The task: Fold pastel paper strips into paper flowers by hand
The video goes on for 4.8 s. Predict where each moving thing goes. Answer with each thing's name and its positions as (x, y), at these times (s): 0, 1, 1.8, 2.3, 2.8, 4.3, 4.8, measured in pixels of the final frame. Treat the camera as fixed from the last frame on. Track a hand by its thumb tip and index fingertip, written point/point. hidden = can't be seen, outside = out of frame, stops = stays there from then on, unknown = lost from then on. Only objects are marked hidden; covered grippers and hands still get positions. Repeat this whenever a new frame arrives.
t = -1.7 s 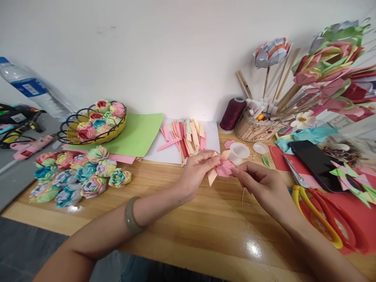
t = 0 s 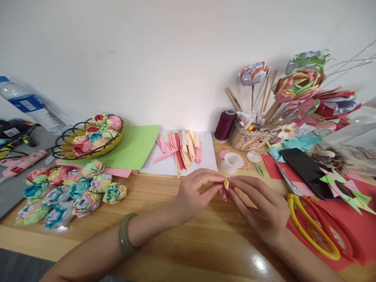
pink and yellow paper flower: (224, 189) (225, 191) (220, 205) (215, 203) (218, 206) (216, 201) (221, 187)
left hand: (220, 186)/(226, 181) (219, 192)/(224, 194) (221, 193)/(217, 189) (217, 193)/(214, 188) (218, 195)/(217, 192) (216, 187)/(213, 186) (232, 196)/(230, 173)
right hand: (231, 188)/(227, 182) (234, 193)/(228, 195) (218, 190)/(221, 192) (215, 192)/(217, 193) (217, 191)/(219, 194) (221, 190)/(220, 191) (235, 183)/(234, 184)

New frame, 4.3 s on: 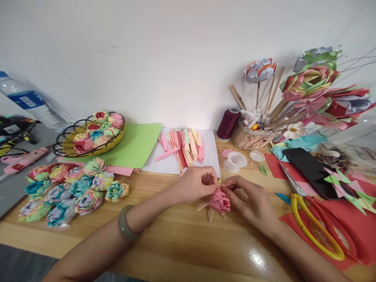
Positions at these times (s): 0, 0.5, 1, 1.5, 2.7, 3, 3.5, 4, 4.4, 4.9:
pink and yellow paper flower: (219, 201) (225, 187) (223, 183) (223, 184) (229, 183) (224, 192) (221, 187) (227, 189) (227, 191) (227, 205)
left hand: (220, 186)/(217, 186) (237, 197)/(234, 173) (234, 193)/(231, 178) (234, 192)/(227, 177) (220, 172)/(223, 171) (222, 174)/(221, 177) (229, 189)/(231, 182) (222, 185)/(228, 180) (222, 185)/(227, 184) (227, 193)/(223, 188)
right hand: (225, 189)/(224, 191) (239, 183)/(239, 184) (232, 182)/(235, 191) (233, 183)/(237, 192) (239, 176)/(234, 178) (232, 183)/(224, 174) (234, 191)/(228, 178) (234, 188)/(228, 179) (235, 188)/(229, 183) (230, 192)/(233, 195)

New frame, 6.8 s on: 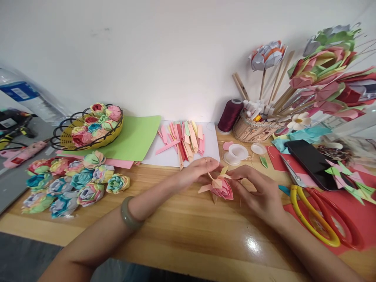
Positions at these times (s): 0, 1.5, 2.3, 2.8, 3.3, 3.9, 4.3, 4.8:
pink and yellow paper flower: (222, 186) (221, 175) (221, 175) (223, 179) (221, 183) (226, 183) (227, 181) (226, 180)
left hand: (220, 163)/(223, 172) (224, 167)/(225, 170) (221, 165)/(221, 168) (221, 166)/(217, 167) (219, 168)/(216, 169) (223, 174)/(226, 170) stops
right hand: (233, 179)/(232, 182) (227, 175)/(230, 186) (229, 178)/(236, 192) (232, 170)/(225, 168) (229, 173)/(225, 170) (232, 177)/(229, 172) (234, 179)/(229, 172) (234, 180)/(229, 174)

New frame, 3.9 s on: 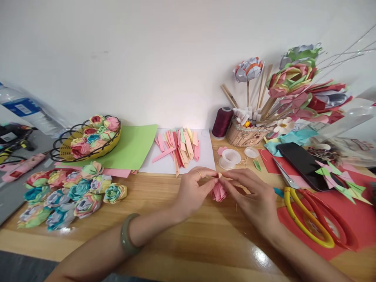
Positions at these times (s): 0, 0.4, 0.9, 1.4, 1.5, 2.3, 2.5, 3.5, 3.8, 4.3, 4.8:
pink and yellow paper flower: (219, 190) (219, 188) (218, 186) (219, 197) (219, 197) (214, 200) (213, 202) (216, 198) (219, 197) (217, 180) (215, 176)
left hand: (216, 180)/(219, 177) (219, 182)/(220, 175) (217, 182)/(219, 178) (221, 184)/(214, 183) (221, 185)/(215, 183) (216, 189)/(213, 186) (215, 193)/(212, 188) (211, 175)/(211, 178) (220, 183)/(217, 182) (218, 177)/(213, 177) (216, 174)/(225, 170)
right hand: (224, 183)/(221, 178) (226, 185)/(221, 178) (225, 186)/(220, 180) (223, 183)/(225, 187) (223, 182)/(226, 186) (215, 187)/(218, 191) (213, 189)/(216, 190) (222, 188)/(218, 190) (228, 183)/(224, 188) (226, 181)/(225, 184) (219, 181)/(218, 186)

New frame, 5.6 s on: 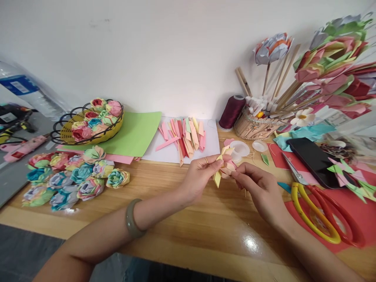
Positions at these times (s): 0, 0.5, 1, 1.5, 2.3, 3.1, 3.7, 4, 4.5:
pink and yellow paper flower: (225, 165) (225, 167) (227, 167) (226, 167) (229, 178) (227, 178) stops
left hand: (226, 161)/(233, 157) (230, 167)/(236, 158) (229, 168)/(234, 160) (227, 168)/(233, 157) (228, 164)/(226, 168) (226, 168)/(232, 163) (223, 168)/(225, 165) stops
right hand: (231, 170)/(234, 182) (231, 172)/(229, 172) (232, 169)/(230, 173) (228, 170)/(229, 170) (243, 160)/(239, 154) (232, 170)/(231, 163) stops

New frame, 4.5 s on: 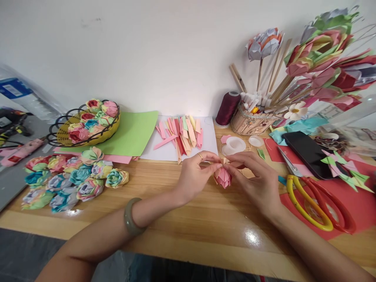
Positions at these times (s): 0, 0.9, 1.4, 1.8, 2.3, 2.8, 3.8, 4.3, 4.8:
pink and yellow paper flower: (223, 175) (222, 173) (220, 176) (218, 175) (217, 176) (221, 171) (228, 176) (226, 187) (220, 187)
left hand: (221, 164)/(220, 162) (218, 163)/(225, 160) (225, 166)/(218, 165) (222, 168)/(218, 166) (220, 168)/(218, 166) (221, 168)/(223, 173) (222, 189)/(227, 194) (228, 174)/(223, 170) (225, 173)/(221, 169)
right hand: (228, 166)/(227, 161) (229, 165)/(228, 159) (226, 167)/(224, 162) (223, 166)/(225, 163) (223, 166)/(223, 163) (228, 170)/(226, 167) (233, 188)/(227, 191) (228, 169)/(227, 175) (223, 173)/(221, 174)

